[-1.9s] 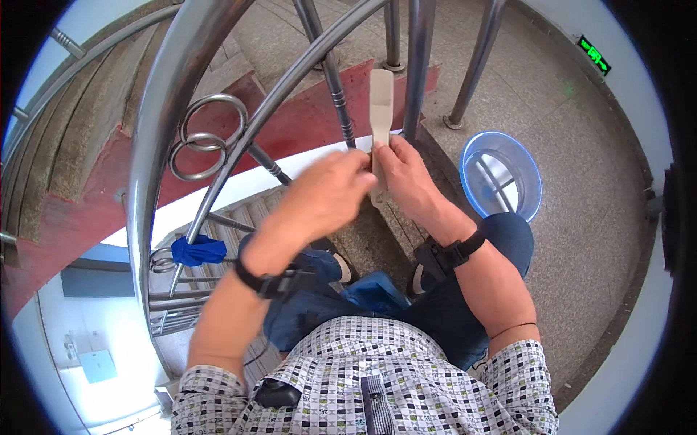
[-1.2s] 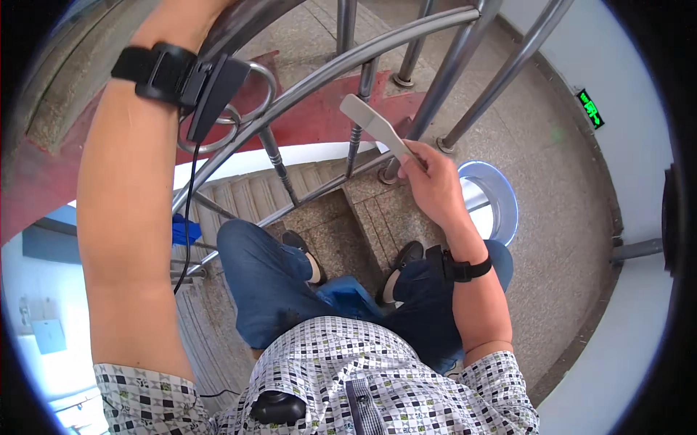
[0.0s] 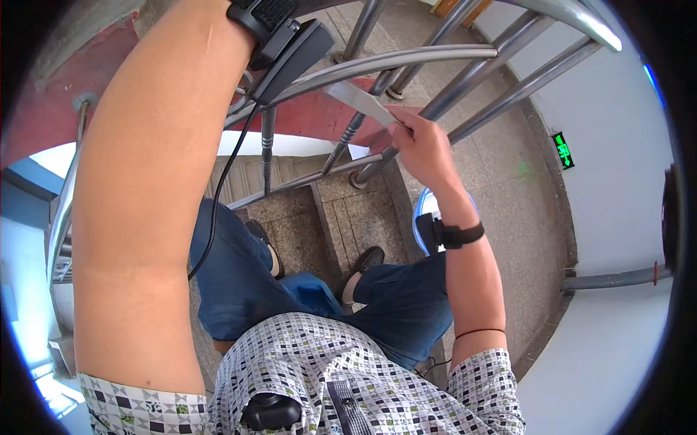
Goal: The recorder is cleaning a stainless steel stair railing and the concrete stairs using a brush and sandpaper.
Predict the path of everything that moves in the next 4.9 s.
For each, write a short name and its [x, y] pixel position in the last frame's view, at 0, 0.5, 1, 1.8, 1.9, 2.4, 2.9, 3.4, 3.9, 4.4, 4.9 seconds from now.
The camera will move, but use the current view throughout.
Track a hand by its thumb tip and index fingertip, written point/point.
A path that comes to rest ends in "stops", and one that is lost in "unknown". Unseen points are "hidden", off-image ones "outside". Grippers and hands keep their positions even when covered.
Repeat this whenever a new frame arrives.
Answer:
beige scrub brush: [369, 108] [392, 126] [365, 109] [367, 111] [382, 117] [371, 111] [398, 123] [359, 105] [418, 133] [356, 138] [377, 111]
right hand: [399, 128]/[391, 113] [422, 149]/[419, 141] [397, 126]/[390, 112] [399, 130]/[395, 118] [413, 137]/[410, 127] [405, 129]/[401, 120] [428, 141]/[425, 136] [390, 123]/[387, 118] [432, 161]/[425, 165] [347, 145]/[334, 153] [371, 113]/[360, 118]

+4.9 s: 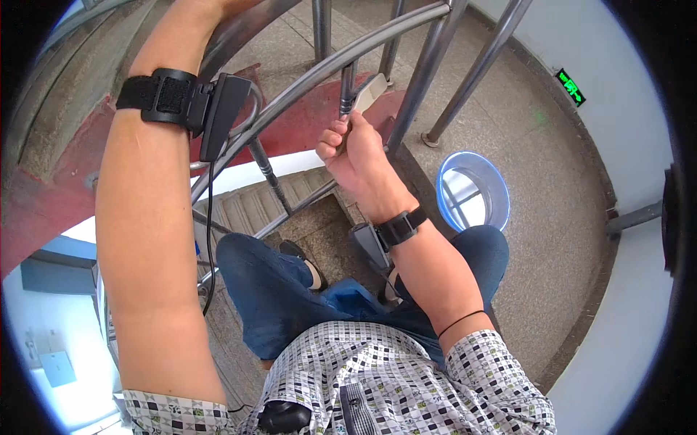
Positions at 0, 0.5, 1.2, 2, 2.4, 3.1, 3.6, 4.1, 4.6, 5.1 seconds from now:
beige scrub brush: [357, 108] [324, 123] [309, 129] [311, 126] [335, 116] [337, 115] [310, 125] [393, 128] [365, 132] [377, 111]
right hand: [352, 112]/[342, 120] [310, 121]/[290, 131] [301, 124]/[279, 134] [301, 123]/[277, 135] [332, 112]/[309, 121] [334, 112]/[310, 120] [297, 121]/[275, 132] [386, 132]/[374, 147] [385, 149]/[392, 159] [407, 124]/[411, 121]

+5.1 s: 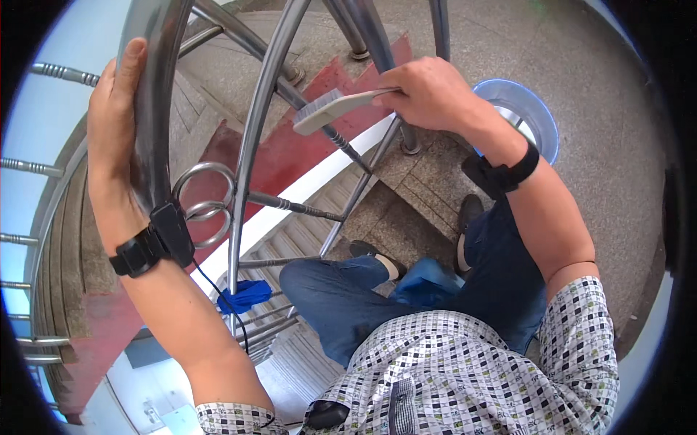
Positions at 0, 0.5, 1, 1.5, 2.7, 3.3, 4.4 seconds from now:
beige scrub brush: [348, 103] [330, 110] [329, 108] [344, 97] [322, 114] [342, 97] [321, 115]
right hand: [386, 99]/[390, 92] [360, 106]/[362, 98] [359, 101]/[361, 91] [376, 88]/[377, 79] [351, 106]/[355, 96] [377, 88]/[375, 78] [352, 107]/[358, 97]

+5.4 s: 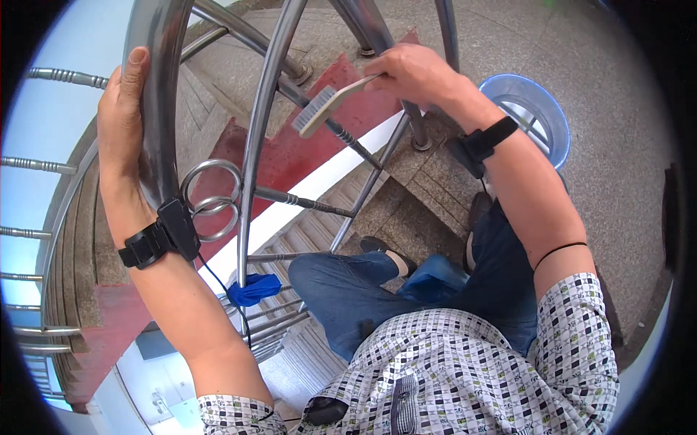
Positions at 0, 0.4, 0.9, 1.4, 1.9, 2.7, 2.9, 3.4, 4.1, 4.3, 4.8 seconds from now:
beige scrub brush: [342, 96] [330, 106] [344, 101] [318, 119] [348, 112] [352, 120] [352, 117] [368, 121] [372, 116] [375, 109] [372, 122]
left hand: [140, 51]/[156, 75] [141, 51]/[157, 74] [143, 50]/[155, 72] [146, 33]/[158, 61] [160, 23]/[157, 53] [156, 36]/[151, 57] [161, 22]/[160, 55] [149, 33]/[159, 67] [146, 35]/[158, 67] stops
right hand: [374, 85]/[371, 74] [362, 95]/[368, 86] [378, 97]/[382, 88] [346, 126]/[365, 117] [377, 122]/[396, 113] [385, 130]/[404, 124] [373, 129]/[391, 123] [395, 129]/[415, 128] [395, 120]/[415, 121] [400, 115]/[420, 117] [396, 119]/[418, 123]

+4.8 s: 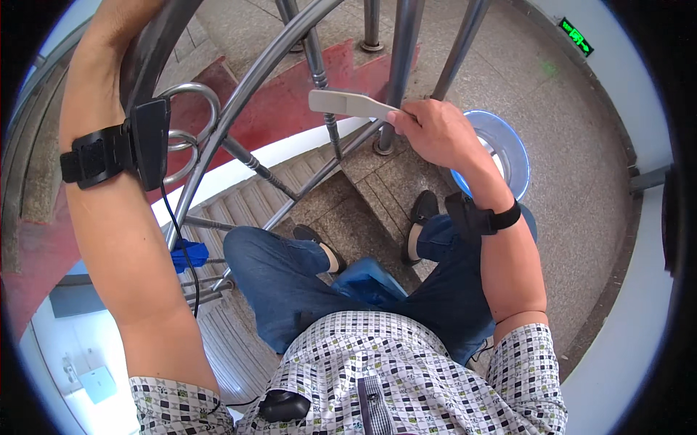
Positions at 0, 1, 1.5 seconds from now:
beige scrub brush: [368, 108] [372, 93] [345, 95]
right hand: [394, 113]/[409, 124] [397, 99]/[411, 105] [366, 99]/[380, 106]

